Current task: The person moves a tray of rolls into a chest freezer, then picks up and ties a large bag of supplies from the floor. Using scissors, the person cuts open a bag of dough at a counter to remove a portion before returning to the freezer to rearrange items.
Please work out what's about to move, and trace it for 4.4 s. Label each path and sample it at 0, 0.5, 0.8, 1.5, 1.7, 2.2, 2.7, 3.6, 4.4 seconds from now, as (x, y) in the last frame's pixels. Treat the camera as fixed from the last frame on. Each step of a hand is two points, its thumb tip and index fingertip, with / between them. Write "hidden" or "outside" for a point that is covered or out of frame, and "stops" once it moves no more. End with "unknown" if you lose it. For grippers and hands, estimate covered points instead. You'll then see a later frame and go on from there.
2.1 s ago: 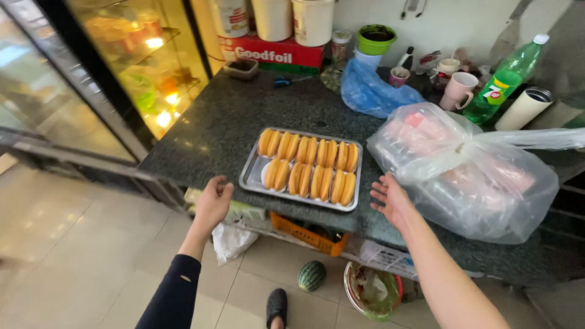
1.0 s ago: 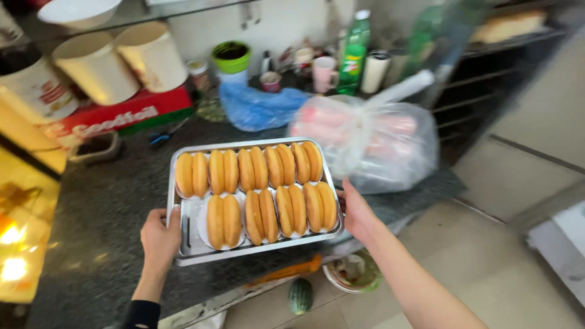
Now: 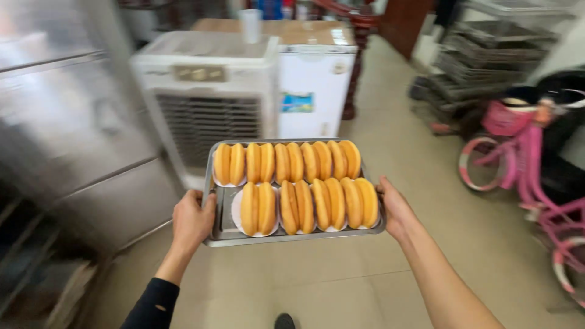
metal tray of golden rolls: (292, 191) (385, 111) (390, 76) (340, 39) (334, 36) (324, 40) stops
cardboard-covered chest freezer lid: (222, 27) (222, 27) (222, 27) (222, 27) (222, 27) (222, 27) (222, 27) (224, 13) (244, 13)
left hand: (213, 195)/(204, 198) (328, 102)/(321, 104) (342, 73)/(336, 76) (307, 40)/(303, 45) (304, 37)/(301, 40) (299, 39)/(296, 42) (237, 32)/(232, 32) outside (242, 32)/(239, 32)
right hand: (382, 177)/(362, 187) (457, 119)/(438, 128) (446, 80)/(432, 90) (375, 38)/(369, 49) (366, 35)/(361, 46) (351, 40)/(351, 52) (293, 6)/(290, 11) (273, 8)/(267, 13) (267, 15)/(264, 20)

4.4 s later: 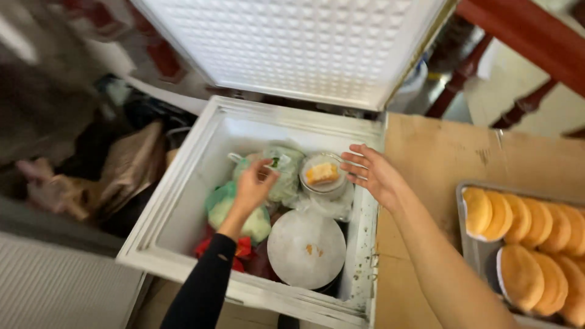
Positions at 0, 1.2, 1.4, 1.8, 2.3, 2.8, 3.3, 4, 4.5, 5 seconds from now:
metal tray of golden rolls: (535, 256) (535, 256) (535, 256) (535, 256) (535, 256) (535, 256) (535, 256) (512, 256) (463, 217) (474, 215)
roll with pale crumb topping in paper liner: (322, 174) (328, 160) (340, 154) (479, 240) (510, 266) (512, 290) (487, 279) (465, 280) (450, 272) (467, 271)
left hand: (275, 172)/(270, 161) (326, 171)/(315, 138) (342, 168)/(333, 130) (459, 255)/(512, 211) (526, 292)/(516, 230) (522, 325)/(518, 253) (457, 259)/(446, 254) (443, 260)/(441, 265) (415, 273)/(419, 272) (307, 195)/(310, 198)
right hand: (363, 146)/(350, 149) (405, 186)/(393, 183) (439, 189)/(424, 182) (512, 282)/(571, 264) (525, 294)/(571, 261) (554, 312)/outside outside outside/(573, 290) (582, 258)/(566, 255) (371, 176)/(366, 176)

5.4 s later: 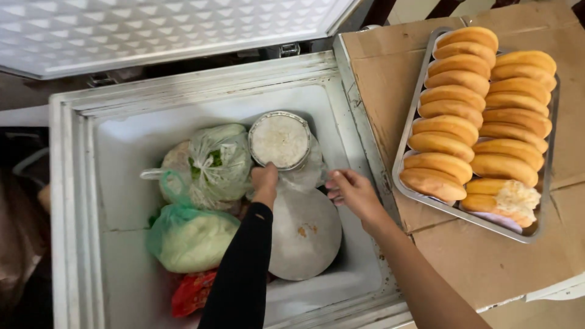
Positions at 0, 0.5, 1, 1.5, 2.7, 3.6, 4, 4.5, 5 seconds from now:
metal tray of golden rolls: (477, 131) (477, 131) (477, 131) (476, 132) (272, 200) (289, 175) (289, 184) stops
cardboard-covered chest freezer lid: (174, 30) (174, 30) (174, 30) (174, 30) (174, 30) (174, 30) (174, 30) outside outside
roll with pale crumb topping in paper liner: (501, 202) (501, 202) (501, 202) (496, 202) (318, 244) (321, 217) (325, 224) stops
small round metal tin: (280, 141) (290, 136) (303, 189) (329, 211) hidden hidden hidden hidden hidden
left hand: (272, 162)/(268, 172) (277, 153)/(274, 159) (285, 202)/(275, 205) (363, 129)/(357, 119) (205, 219)/(221, 222) (235, 186)/(233, 201) (201, 84)/(161, 39) unknown
right hand: (337, 174)/(329, 177) (345, 172)/(337, 174) (350, 173)/(338, 177) outside/(569, 143) (397, 165)/(375, 166) (384, 151)/(352, 159) (355, 80)/(325, 66) unknown

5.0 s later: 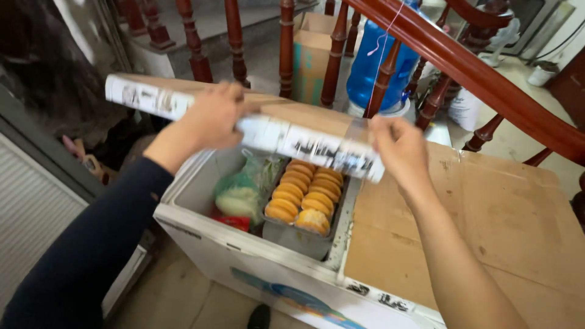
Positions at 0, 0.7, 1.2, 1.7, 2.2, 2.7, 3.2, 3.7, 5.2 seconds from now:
cardboard-covered chest freezer lid: (247, 119) (259, 171) (335, 151) hidden hidden hidden hidden hidden hidden
left hand: (237, 132)/(256, 109) (231, 245)/(258, 210) (532, 269)/(556, 238) outside outside outside outside outside (505, 44)/(499, 47)
right hand: (375, 120)/(372, 133) (322, 182)/(321, 186) (532, 226)/(478, 205) outside outside outside outside outside (578, 26)/(573, 30)

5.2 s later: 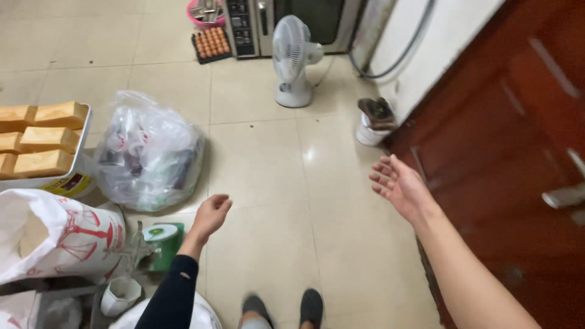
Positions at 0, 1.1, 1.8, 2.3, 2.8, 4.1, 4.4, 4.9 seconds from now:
large clear plastic bag of cups and supplies: (148, 154) (152, 146) (181, 147) (242, 157) (249, 162) (235, 149) (245, 159) (243, 152)
left hand: (230, 201)/(227, 197) (175, 172)/(150, 160) (236, 164)/(237, 168) (263, 166)/(269, 158) (213, 151)/(199, 133) (240, 157)/(247, 156) (214, 142)/(200, 125) (235, 150)/(225, 157)
right hand: (394, 157)/(383, 162) (245, 134)/(244, 137) (243, 155)/(247, 162) (277, 156)/(293, 153) (269, 196)/(278, 182) (249, 181)/(254, 179) (258, 173)/(261, 166) (273, 176)/(276, 174)

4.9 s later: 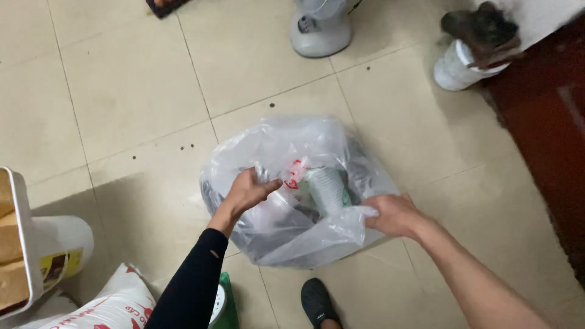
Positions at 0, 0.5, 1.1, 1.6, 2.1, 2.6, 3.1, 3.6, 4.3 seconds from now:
large clear plastic bag of cups and supplies: (300, 192) (375, 244) outside outside hidden hidden hidden hidden hidden
left hand: (282, 186)/(264, 195) (392, 146)/(371, 144) outside unknown
right hand: (364, 223)/(362, 211) (490, 283)/(469, 261) outside outside unknown

